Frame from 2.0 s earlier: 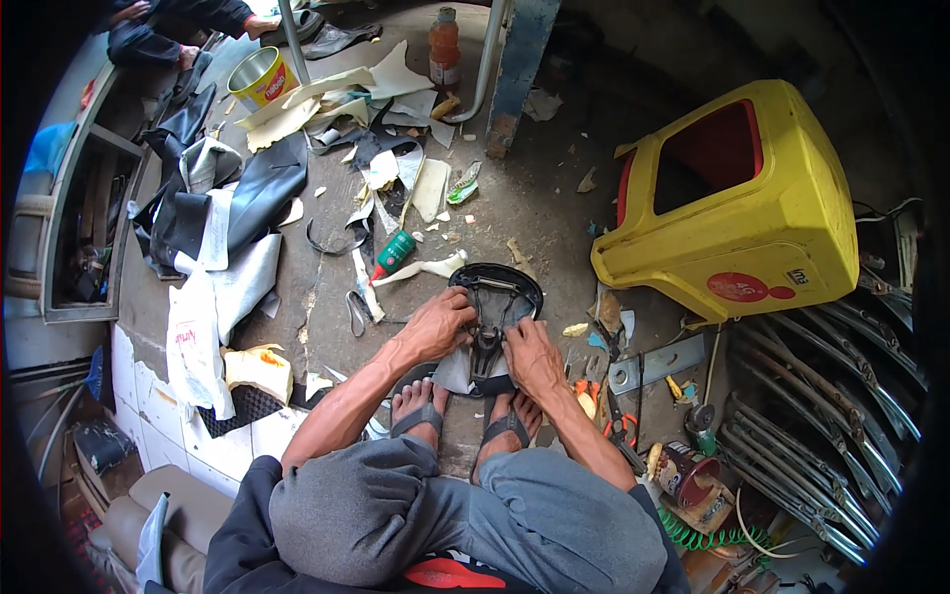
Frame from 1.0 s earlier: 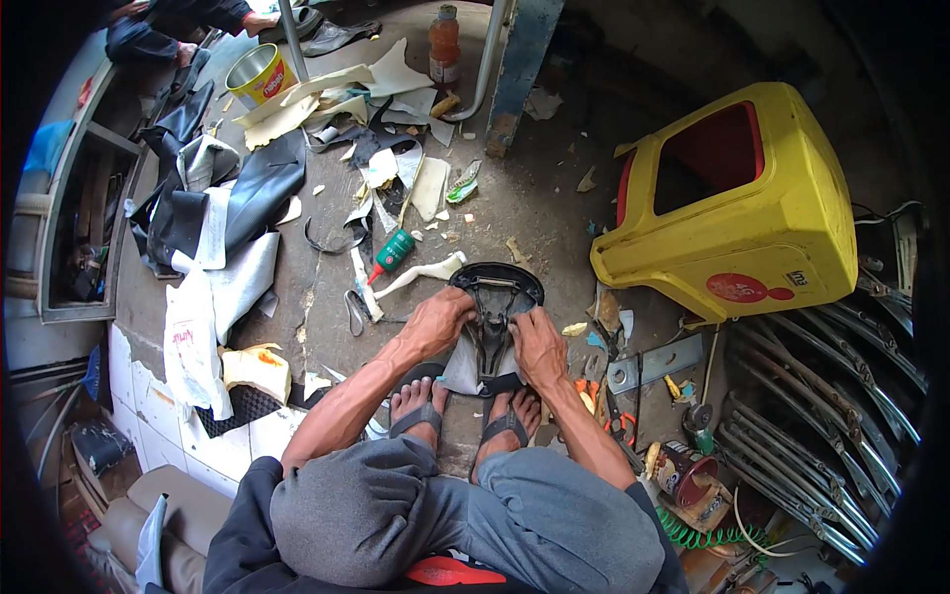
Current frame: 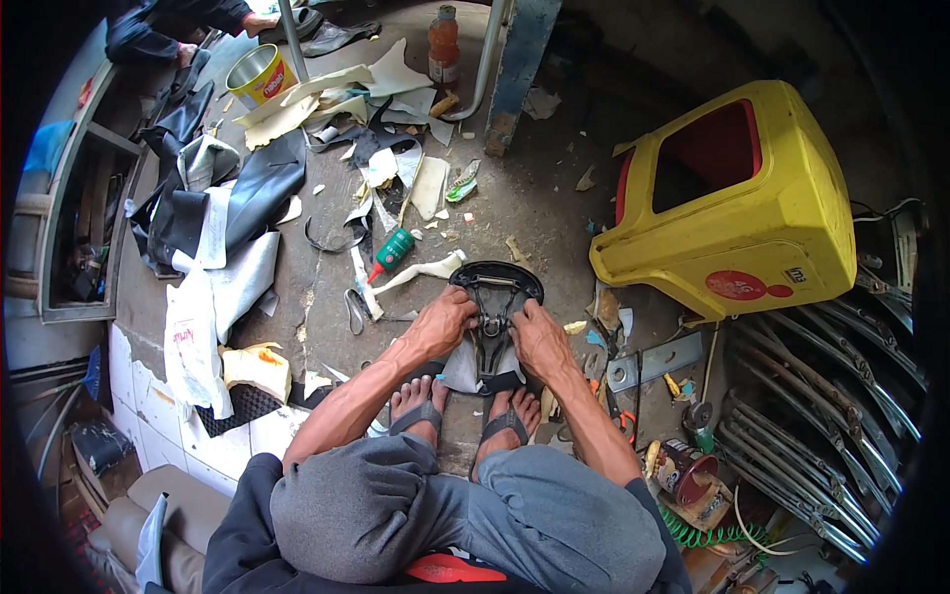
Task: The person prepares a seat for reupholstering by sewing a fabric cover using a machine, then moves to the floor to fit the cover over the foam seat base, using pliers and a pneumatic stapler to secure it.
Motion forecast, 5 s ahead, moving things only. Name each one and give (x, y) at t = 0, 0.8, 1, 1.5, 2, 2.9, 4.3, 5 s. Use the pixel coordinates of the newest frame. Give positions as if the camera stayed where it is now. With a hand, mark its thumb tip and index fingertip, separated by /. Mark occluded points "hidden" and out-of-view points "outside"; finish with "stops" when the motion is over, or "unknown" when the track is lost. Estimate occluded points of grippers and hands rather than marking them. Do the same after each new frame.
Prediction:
metal saddle clamp: (491, 324) (489, 325) (491, 327) (491, 325) (488, 321) (485, 327) (489, 309) (495, 300)
left hand: (474, 325)/(474, 317) (471, 322)/(471, 318) (472, 322)/(472, 319) (469, 324)/(471, 311) (467, 321)/(472, 309) (465, 329)/(468, 315) (480, 318)/(475, 303) (483, 306)/(479, 284)
right hand: (514, 333)/(517, 319) (512, 332)/(514, 326) (512, 334)/(516, 324) (527, 325)/(522, 315) (501, 337)/(504, 310) (493, 342)/(495, 317) (499, 318)/(504, 299) (502, 322)/(510, 304)

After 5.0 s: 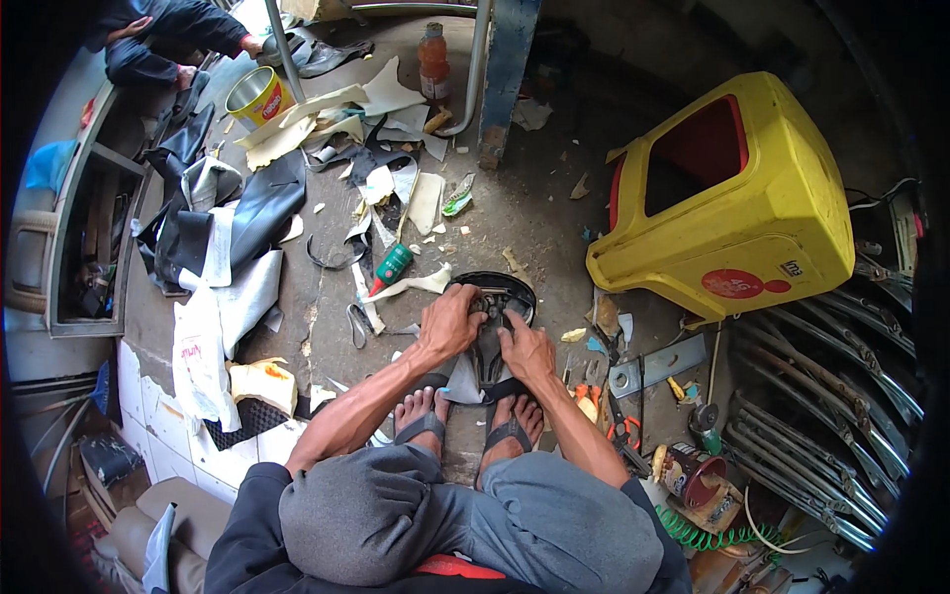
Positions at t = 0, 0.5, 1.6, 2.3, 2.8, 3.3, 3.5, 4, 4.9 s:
black bicycle saddle with checkered cover: (487, 333) (480, 330) (487, 327) (490, 328) (484, 328) (508, 342) (499, 347) (500, 300) (510, 269)
metal saddle clamp: (491, 309) (469, 243) (498, 224) stops
small metal clamp washer: hidden hidden (551, 282) (564, 305) (523, 214) stops
left hand: (480, 316)/(475, 294) (465, 251)/(456, 238) (489, 314)/(490, 309) (497, 258)/(497, 243) (454, 300)/(434, 292) (472, 374)/(497, 344) (471, 376)/(488, 341) (469, 322)/(476, 238) (494, 335)/(512, 309)
right hand: (500, 331)/(508, 313) (485, 319)/(488, 313) (544, 284)/(552, 266) (556, 305)/(561, 288) (507, 325)/(528, 313) (528, 325)/(532, 319) (537, 333)/(548, 307) (537, 337)/(557, 285) (562, 381)/(590, 328)

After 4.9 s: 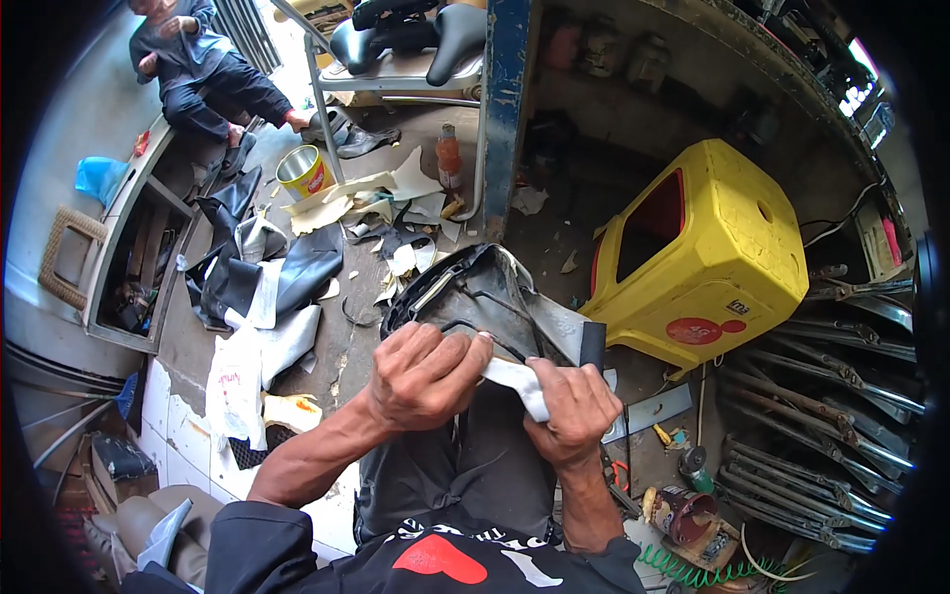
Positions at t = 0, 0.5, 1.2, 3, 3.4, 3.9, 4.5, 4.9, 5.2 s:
black bicycle saddle with checkered cover: (478, 312) (474, 335) (475, 335) (465, 348) (464, 349) (476, 351) (487, 361) (483, 364) (485, 356)
blue pneumatic stapler: hidden hidden hidden hidden (601, 502) (632, 488) (598, 454) (602, 436) (600, 428)
left hand: (475, 358)/(484, 340) (493, 362)/(471, 371) (491, 390)/(491, 367) (476, 420)/(488, 397) (484, 420)/(497, 402) (490, 421)/(507, 401) (507, 425)/(516, 411) (509, 425)/(519, 412) (511, 416)/(517, 405)
right hand: (526, 397)/(539, 356) (516, 358)/(536, 356) (508, 349)/(534, 346) (569, 443)/(590, 426) (586, 523)/(613, 496) (619, 506)/(614, 499) (574, 486)/(572, 485) (590, 465)/(585, 462) (586, 459)/(589, 486)

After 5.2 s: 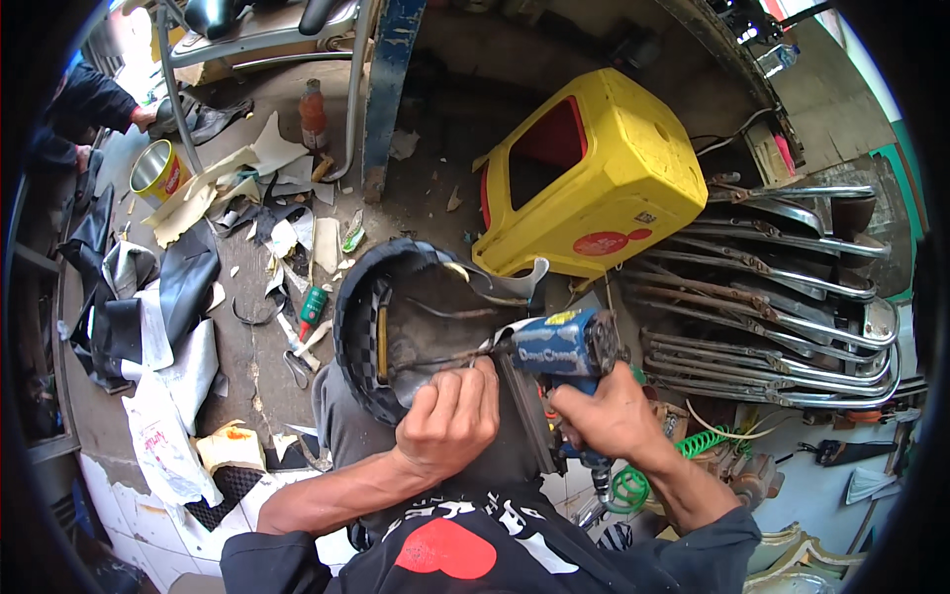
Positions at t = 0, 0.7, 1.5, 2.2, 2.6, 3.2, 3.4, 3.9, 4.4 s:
black bicycle saddle with checkered cover: (429, 322) (436, 327) (428, 340) (432, 336) (433, 335) (413, 319) (414, 325) (403, 382) (420, 366)
blue pneumatic stapler: (560, 358) (571, 403) (555, 376) (558, 397) (561, 402) (558, 423) (538, 448) hidden hidden
left hand: (471, 374)/(474, 361) (470, 389)/(473, 373) (467, 413)/(473, 391) (473, 397)/(467, 396) (472, 398)/(466, 402) (453, 388)/(442, 392) (442, 392)/(433, 396) (433, 443)/(415, 414) (426, 406)/(411, 393)
right hand: (559, 390)/(568, 414) (551, 441)/(547, 415) (546, 414)/(535, 384) (539, 432)/(536, 409) (543, 444)/(544, 409) (560, 439)/(570, 426) (535, 462)/(547, 448) (446, 436)/(421, 386) (444, 401)/(441, 379)

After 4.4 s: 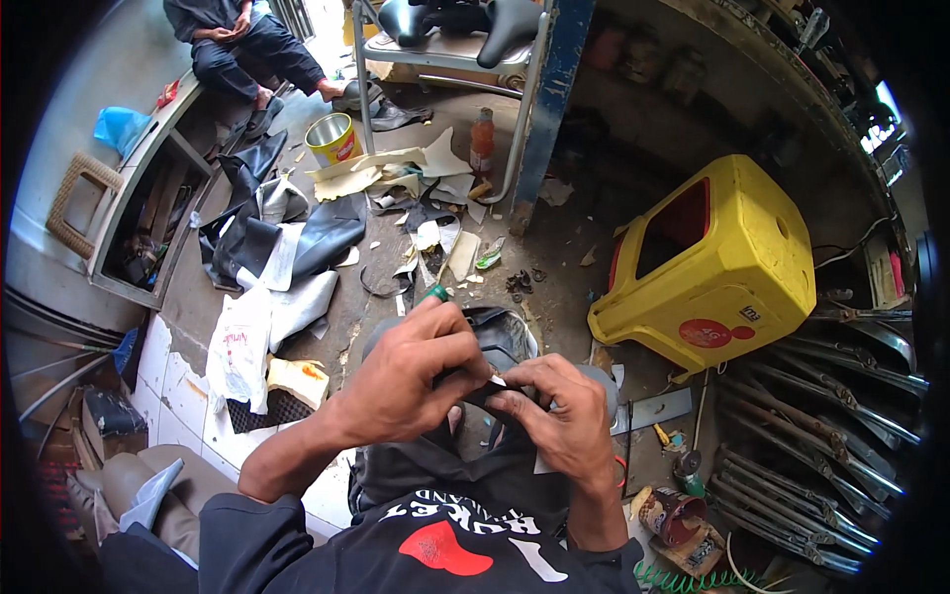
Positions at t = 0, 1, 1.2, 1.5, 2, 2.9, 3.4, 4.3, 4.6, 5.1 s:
black bicycle saddle with checkered cover: (494, 356) (492, 371) (492, 372) (490, 383) (497, 390) (502, 388) (505, 398) (501, 399) stops
left hand: (481, 389)/(474, 371) (460, 409)/(467, 395) (460, 416)/(470, 399) (452, 418)/(463, 387) (456, 411)/(469, 404) (469, 419)/(475, 402) (472, 412)/(487, 403) (478, 414)/(465, 406) (473, 414)/(460, 408) (468, 417)/(464, 391)
right hand: (500, 399)/(507, 379) (495, 410)/(494, 386) (506, 421)/(498, 403) (503, 402)/(506, 384) (497, 428)/(501, 398) (505, 425)/(502, 403) (516, 415)/(514, 406) (494, 426)/(500, 413) (486, 447)/(493, 431) (475, 449)/(487, 434)

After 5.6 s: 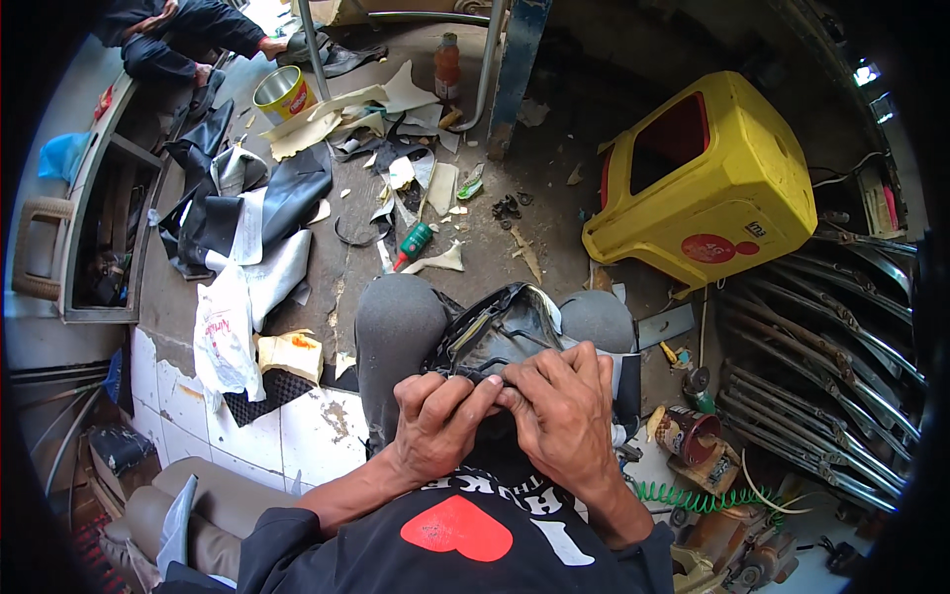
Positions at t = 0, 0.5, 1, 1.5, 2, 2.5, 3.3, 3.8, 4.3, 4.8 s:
black bicycle saddle with checkered cover: (508, 346) (514, 342) (532, 329) (538, 278) (553, 279) (545, 260) (562, 283) (563, 284) (569, 298) (565, 289)
blue pneumatic stapler: hidden hidden hidden (594, 451) (594, 454) (594, 441) (660, 388) (658, 372) (664, 367) (659, 353)
left hand: (488, 403)/(495, 382) (493, 415)/(492, 383) (500, 420)/(514, 391) (521, 355)/(548, 344) (544, 357)/(561, 344) (544, 354)/(561, 333) (559, 361)/(568, 348) stops
right hand: (508, 389)/(511, 374) (504, 406)/(513, 386) (528, 407)/(541, 387) (580, 459)/(597, 443) (588, 472)/(608, 448) (583, 457)/(608, 431) (638, 417)/(644, 393) (641, 405)/(648, 383) (649, 410)/(657, 373) (644, 393)/(644, 354)

